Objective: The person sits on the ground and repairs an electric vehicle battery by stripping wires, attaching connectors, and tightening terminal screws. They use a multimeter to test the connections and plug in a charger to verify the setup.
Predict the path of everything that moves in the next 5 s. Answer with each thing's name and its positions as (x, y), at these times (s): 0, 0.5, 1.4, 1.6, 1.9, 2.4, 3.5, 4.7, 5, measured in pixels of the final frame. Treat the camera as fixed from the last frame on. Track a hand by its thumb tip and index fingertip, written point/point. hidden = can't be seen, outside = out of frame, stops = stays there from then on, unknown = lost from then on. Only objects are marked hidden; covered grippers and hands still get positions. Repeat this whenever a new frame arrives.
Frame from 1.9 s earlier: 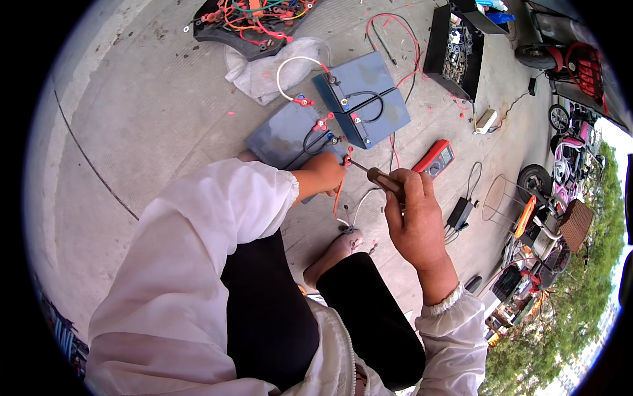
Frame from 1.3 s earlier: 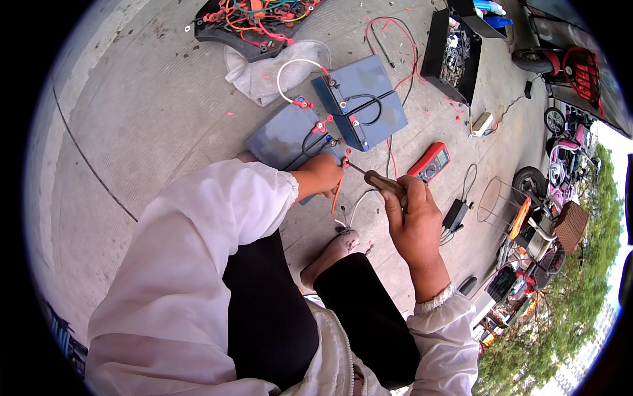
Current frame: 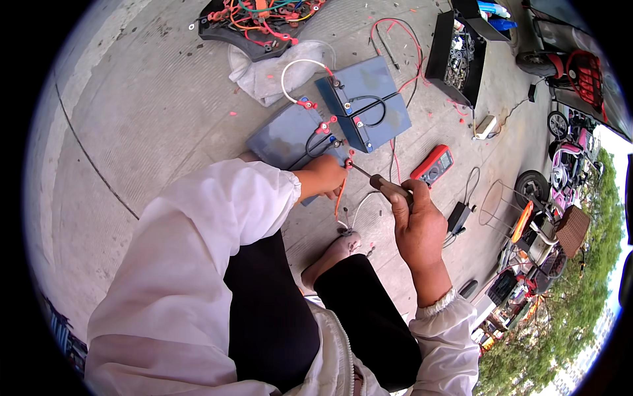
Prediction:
brown-handled screwdriver: (382, 184) (378, 186) (381, 183) (382, 184) (383, 182) (380, 186) (447, 180) (396, 187) (402, 185)
charging socket with orange, white and black wires: (341, 221) (340, 221) (341, 221) (341, 221) (341, 222) (341, 222) (339, 219) (373, 219) (362, 211)
left hand: (346, 175)/(340, 186) (345, 173)/(339, 185) (347, 173)/(340, 185) (346, 173)/(340, 186) (346, 173)/(339, 185) (347, 173)/(340, 185) (333, 166)/(321, 180) (376, 174)/(378, 166) (353, 162)/(355, 161)
right hand: (393, 206)/(405, 186) (388, 209)/(399, 185) (388, 196)/(408, 181) (397, 204)/(415, 197) (396, 190)/(411, 187) (380, 203)/(403, 189) (461, 209)/(453, 194) (388, 206)/(382, 198) (391, 198)/(390, 190)

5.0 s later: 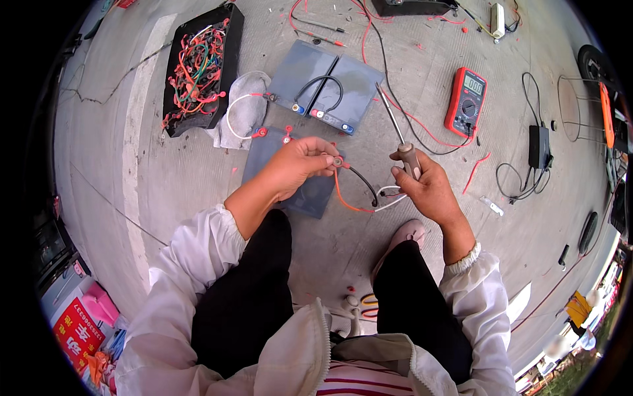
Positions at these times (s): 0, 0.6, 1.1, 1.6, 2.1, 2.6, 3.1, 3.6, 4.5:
brown-handled screwdriver: (405, 148) (408, 132) (386, 135) (377, 138) (347, 129) (337, 127) (342, 122) (337, 128) (342, 123)
charging socket with orange, white and black wires: (374, 201) (372, 187) (366, 189) (365, 190) (362, 191) (361, 191) (359, 196) stops
left hand: (331, 155)/(339, 153) (310, 138)/(320, 136) (319, 148)/(330, 145) (320, 149)/(332, 148) (321, 149)/(334, 148) (323, 149)/(336, 148) (327, 154)/(332, 156) (332, 161)/(334, 167) (330, 162)/(329, 168)
right hand: (395, 171)/(398, 161) (429, 153)/(446, 132) (405, 148)/(421, 130) (393, 152)/(409, 133) (347, 133)/(361, 112) (352, 136)/(351, 112) (358, 131)/(360, 107) (348, 132)/(353, 108) (355, 125)/(367, 108)

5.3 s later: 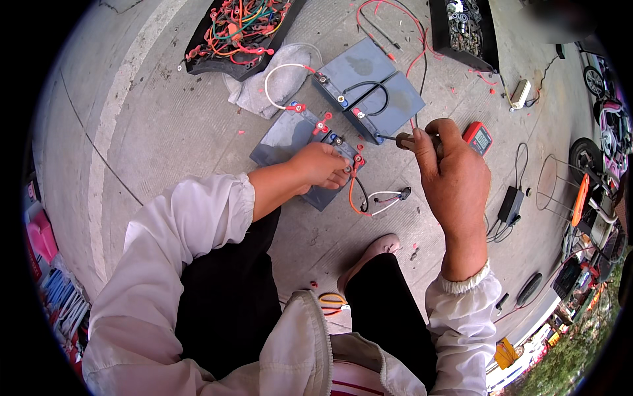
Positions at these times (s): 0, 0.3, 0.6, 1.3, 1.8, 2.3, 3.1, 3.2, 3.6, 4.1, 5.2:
brown-handled screwdriver: (408, 142) (407, 141) (408, 139) (410, 141) (408, 142) (411, 141) (412, 144) (413, 145) (413, 146) (411, 147) (418, 156)
charging socket with orange, white and black wires: (368, 203) (368, 203) (367, 203) (368, 203) (369, 203) (375, 180) (377, 185) stops
left hand: (350, 160)/(345, 166) (349, 159)/(344, 165) (347, 159)/(343, 165) (351, 160)/(345, 166) (352, 160)/(347, 166) (378, 122)/(372, 127) (376, 133)/(371, 141) stops
right hand: (425, 154)/(435, 137) (423, 153)/(434, 132) (427, 153)/(436, 134) (424, 149)/(437, 134) (426, 147)/(437, 134) (426, 152)/(442, 141) (422, 147)/(444, 131) (421, 153)/(442, 137) (425, 158)/(443, 141) (421, 165)/(431, 142) (434, 177)/(447, 154)

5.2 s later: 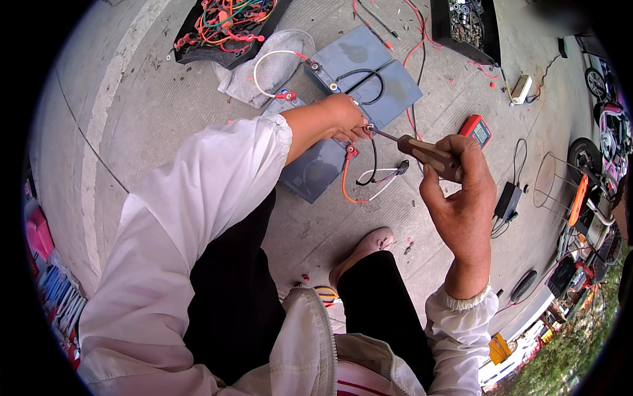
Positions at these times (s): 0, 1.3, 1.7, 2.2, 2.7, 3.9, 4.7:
brown-handled screwdriver: (412, 148) (404, 144) (398, 141) (400, 135) (390, 130) (397, 131) (400, 130)
left hand: (369, 120)/(367, 127) (373, 118)/(373, 122) (369, 117)/(372, 119) (300, 25)/(317, 23) unknown
right hand: (430, 171)/(444, 147) (419, 171)/(425, 144) (412, 164)/(416, 137) (397, 133)/(429, 125) (394, 111)/(413, 108) (406, 118)/(429, 105) (416, 115)/(437, 111)

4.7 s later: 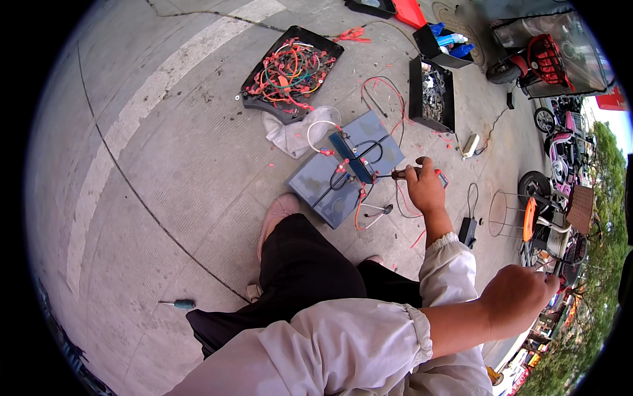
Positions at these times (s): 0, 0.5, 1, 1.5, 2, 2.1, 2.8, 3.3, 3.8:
charging socket with orange, white and black wires: (373, 211) (373, 211) (373, 211) (373, 211) (373, 211) (373, 211) (373, 211) (373, 211) (360, 208)
left hand: (536, 298)/(540, 288) (534, 297)/(540, 287) (536, 298)/(540, 289) (537, 297)/(540, 289) (538, 297)/(541, 288) (535, 298)/(541, 287) (541, 297)/(543, 288) (495, 205)/(493, 195) (383, 202)/(370, 189)

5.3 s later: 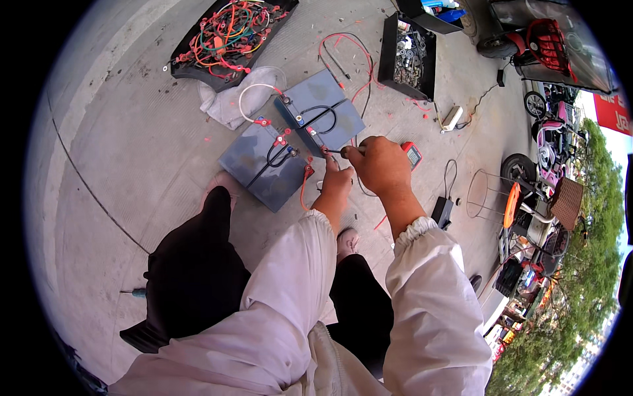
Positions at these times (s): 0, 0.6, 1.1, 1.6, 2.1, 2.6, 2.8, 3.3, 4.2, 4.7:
brown-handled screwdriver: (346, 151) (340, 148) (396, 155) (413, 201) (405, 176) stops
charging socket with orange, white and black wires: (313, 188) (336, 182) (335, 173) (360, 189) stops
left hand: (351, 159)/(328, 148) (325, 178)/(326, 171) (343, 186)/(343, 183) (370, 160)/(371, 150) (352, 162)/(365, 145) (354, 157)/(365, 144) (357, 158)/(364, 147) (354, 172)/(364, 147) (358, 167)/(368, 152) (361, 163)/(370, 150)
right hand: (349, 153)/(366, 158) (343, 147)/(360, 151) (409, 179)/(406, 180) (410, 211)/(410, 212) (423, 176)/(434, 174) (421, 182)/(430, 175) (436, 210)/(440, 204) (458, 163)/(460, 158) (461, 122)/(462, 119) (462, 121)/(465, 117)

